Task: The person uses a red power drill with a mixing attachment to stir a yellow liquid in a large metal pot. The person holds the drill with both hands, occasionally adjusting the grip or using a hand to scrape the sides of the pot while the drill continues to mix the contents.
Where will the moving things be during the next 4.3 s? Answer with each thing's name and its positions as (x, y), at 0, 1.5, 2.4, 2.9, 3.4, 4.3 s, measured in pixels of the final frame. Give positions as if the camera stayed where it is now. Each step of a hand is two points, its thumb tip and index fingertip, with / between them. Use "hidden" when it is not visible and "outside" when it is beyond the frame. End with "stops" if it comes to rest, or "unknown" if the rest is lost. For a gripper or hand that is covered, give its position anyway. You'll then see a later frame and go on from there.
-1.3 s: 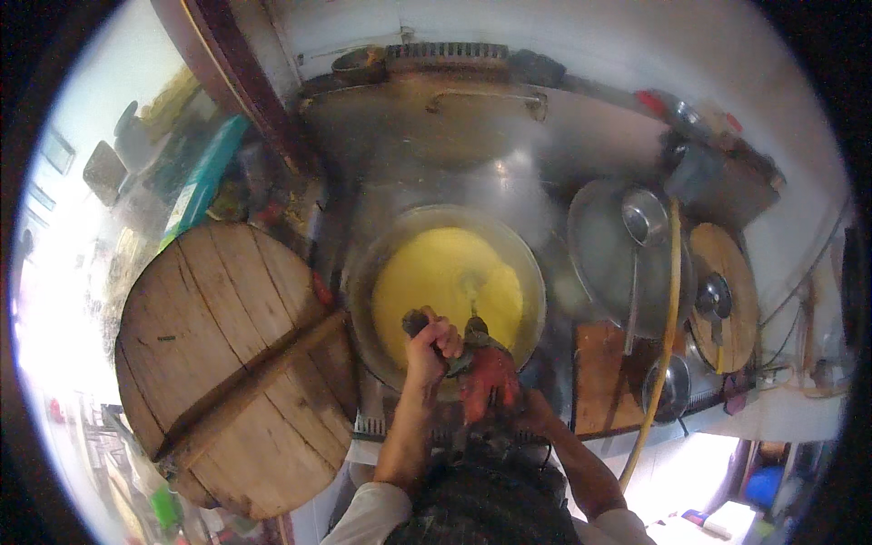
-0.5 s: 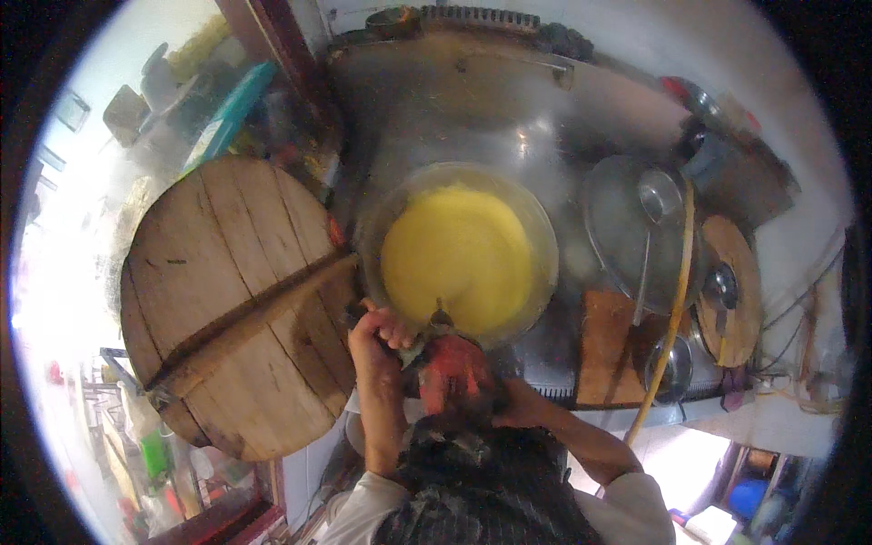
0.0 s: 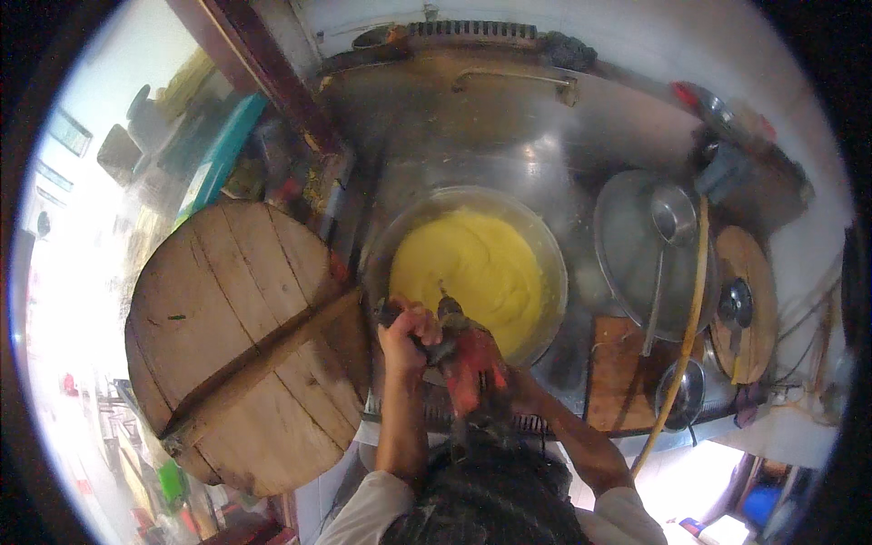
red power drill with mixing attachment: (473, 365) (464, 400) (510, 428) (457, 413) (485, 396) (462, 358)
left hand: (413, 313)/(409, 304) (405, 353)/(396, 351) (460, 368)/(460, 371) (376, 346)/(377, 358) (429, 346)/(423, 341) (399, 307)/(389, 306)
right hand: (486, 396)/(487, 369) (482, 436)/(479, 409) (513, 460)/(516, 444) (496, 457)/(481, 414) (498, 403)/(491, 393) (479, 396)/(475, 366)

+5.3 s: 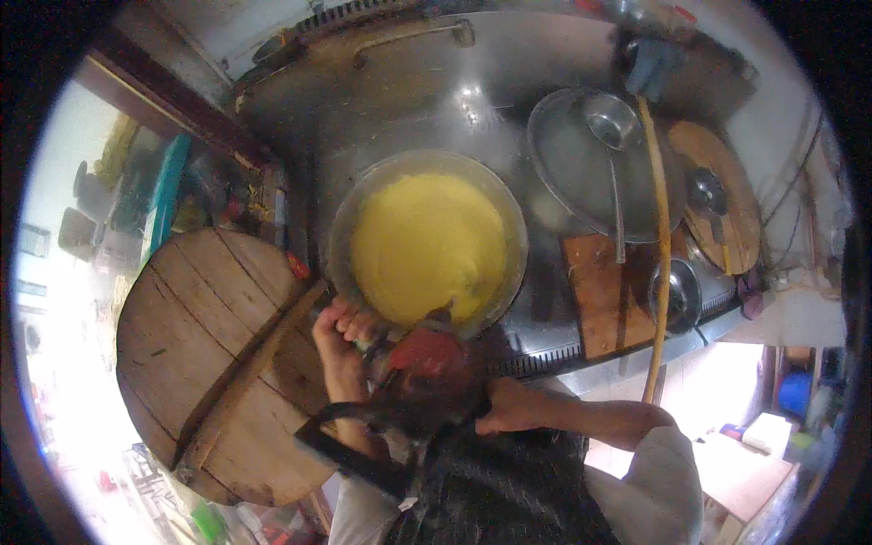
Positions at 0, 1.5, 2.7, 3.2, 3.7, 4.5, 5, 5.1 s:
red power drill with mixing attachment: (425, 368) (466, 388) (452, 348) (427, 307) (439, 326) (394, 359) (473, 341) (478, 350)
left hand: (338, 307)/(335, 314) (371, 350)/(366, 350) (366, 320)/(357, 322) (349, 276)/(343, 275) (365, 273)/(360, 270) (310, 307)/(306, 319) (408, 294)/(399, 297) (412, 301)/(404, 307)
right hand: (478, 425)/(471, 401) (521, 429)/(502, 402) (492, 369)/(478, 347) (460, 339)/(449, 311) (466, 364)/(466, 333) (459, 407)/(457, 399) (492, 367)/(483, 343) (499, 376)/(487, 348)

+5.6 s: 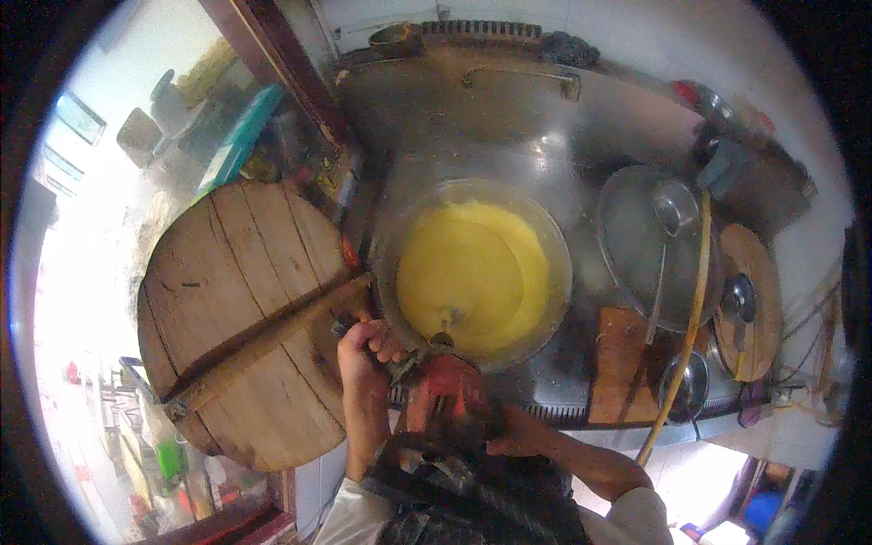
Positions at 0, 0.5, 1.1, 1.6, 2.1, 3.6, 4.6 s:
red power drill with mixing attachment: (447, 392) (459, 327) (487, 335) (473, 387) (432, 384) (461, 382) (494, 354)
left hand: (372, 327)/(368, 328) (403, 259)/(398, 256) (451, 265)/(442, 262) (421, 305)/(413, 308) (364, 309)/(358, 316) (389, 319)/(388, 332) (455, 290)/(446, 287)
right hand: (489, 448)/(481, 426) (474, 383)/(471, 351) (491, 387)/(498, 363) (492, 444)/(491, 429) (477, 437)/(470, 427) (489, 427)/(481, 396) (499, 396)/(512, 369)

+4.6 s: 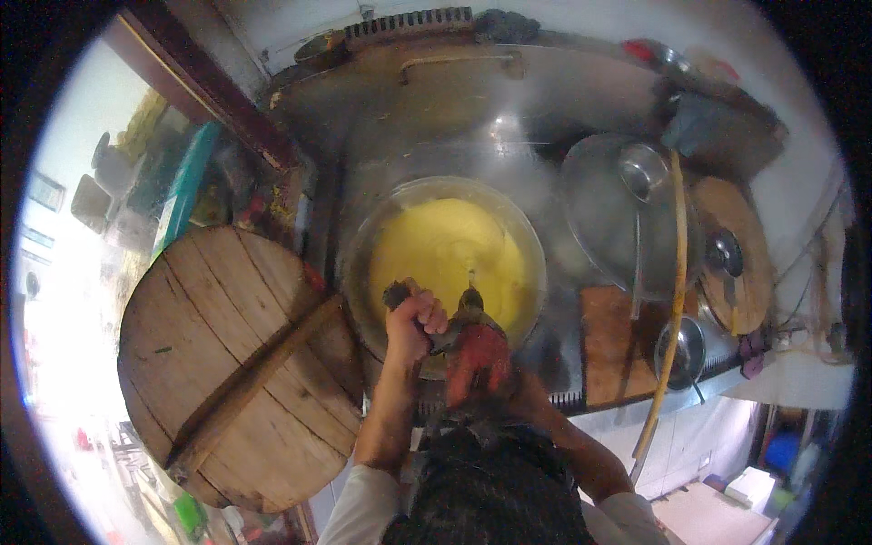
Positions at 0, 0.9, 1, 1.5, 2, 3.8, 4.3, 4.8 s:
red power drill with mixing attachment: (477, 358) (426, 396) (441, 383) (489, 386) (474, 420) (446, 386) (456, 334) (471, 363)
left hand: (423, 302)/(414, 301) (346, 340)/(345, 350) (364, 332)/(362, 339) (443, 332)/(432, 328) (392, 367)/(391, 379) (363, 345)/(356, 350) (383, 286)/(377, 285) (405, 304)/(399, 302)
right hand: (490, 397)/(499, 367) (472, 436)/(460, 417) (476, 424)/(464, 397) (504, 402)/(499, 389) (517, 462)/(501, 422) (481, 414)/(471, 384) (474, 377)/(471, 350) (491, 406)/(493, 381)

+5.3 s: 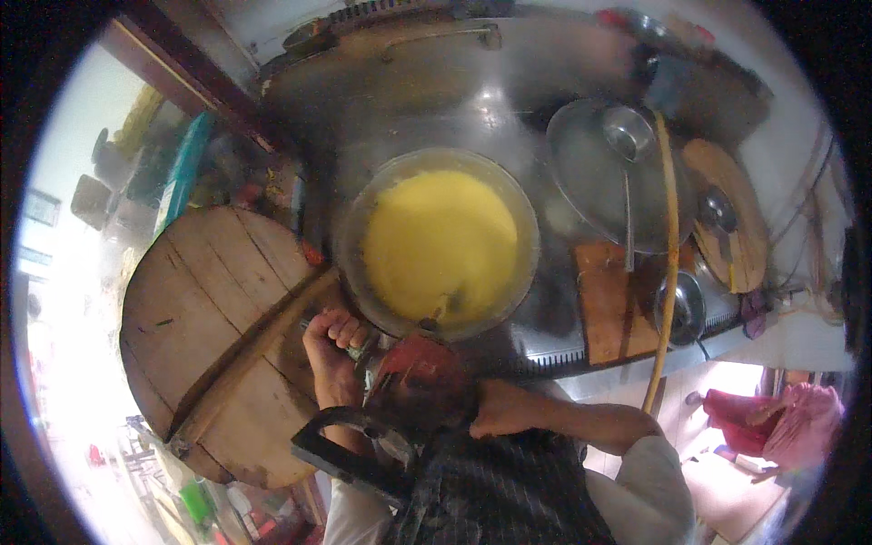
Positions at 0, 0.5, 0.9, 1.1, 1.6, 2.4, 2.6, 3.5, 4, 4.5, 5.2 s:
red power drill with mixing attachment: (418, 377) (448, 336) (501, 351) (493, 374) (438, 345) (472, 299) (472, 312) (479, 265) (487, 246) (492, 288) (417, 307)
metal scraper: hidden hidden hidden hidden hidden hidden hidden hidden hidden (355, 294) (300, 227)
left hand: (333, 315)/(327, 322) (374, 289)/(372, 297) (444, 298)/(434, 301) (420, 319)/(419, 330) (352, 291)/(345, 288) (417, 239)/(408, 239) (414, 250)/(408, 252) (404, 368)/(387, 347) (418, 398)/(405, 383) (381, 320)/(378, 307) (356, 264)/(343, 249)
right hand: (473, 432)/(472, 421) (481, 380)/(469, 354) (512, 380)/(507, 362) (524, 421)/(512, 389) (486, 397)/(466, 358) (486, 344)/(490, 322) (485, 361)/(488, 332) (490, 358)/(474, 340) (492, 335)/(474, 317) (501, 374)/(484, 358) (449, 365)/(439, 331)

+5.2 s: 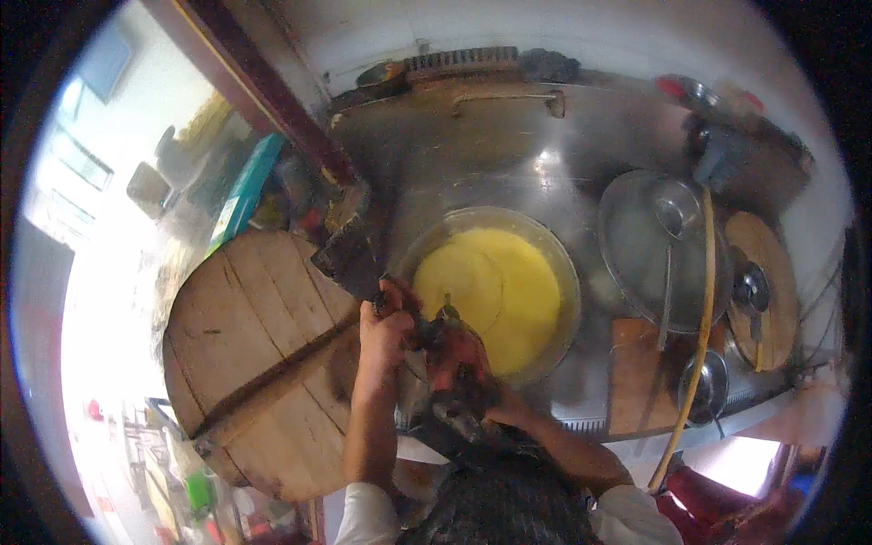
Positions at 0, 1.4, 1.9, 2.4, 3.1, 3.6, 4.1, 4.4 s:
red power drill with mixing attachment: (456, 362) (432, 390) (485, 366) (497, 382) (449, 421) (484, 392) (478, 426) (463, 386)
metal scraper: (358, 272) (324, 287) (387, 276) (405, 288) (319, 331) (375, 336) (340, 351) (335, 308)
left hand: (406, 316)/(397, 301) (367, 330)/(365, 315) (436, 322)/(427, 309) (453, 337)/(444, 325) (377, 376)/(364, 361) (433, 366)/(420, 353) (408, 390)/(394, 377) (398, 351)/(384, 338)
right hand: (477, 419)/(473, 386) (469, 453)/(461, 437) (489, 414)/(489, 383) (499, 424)/(503, 401) (493, 481)/(482, 467) (503, 430)/(501, 414) (518, 474)/(509, 447) (495, 432)/(487, 403)

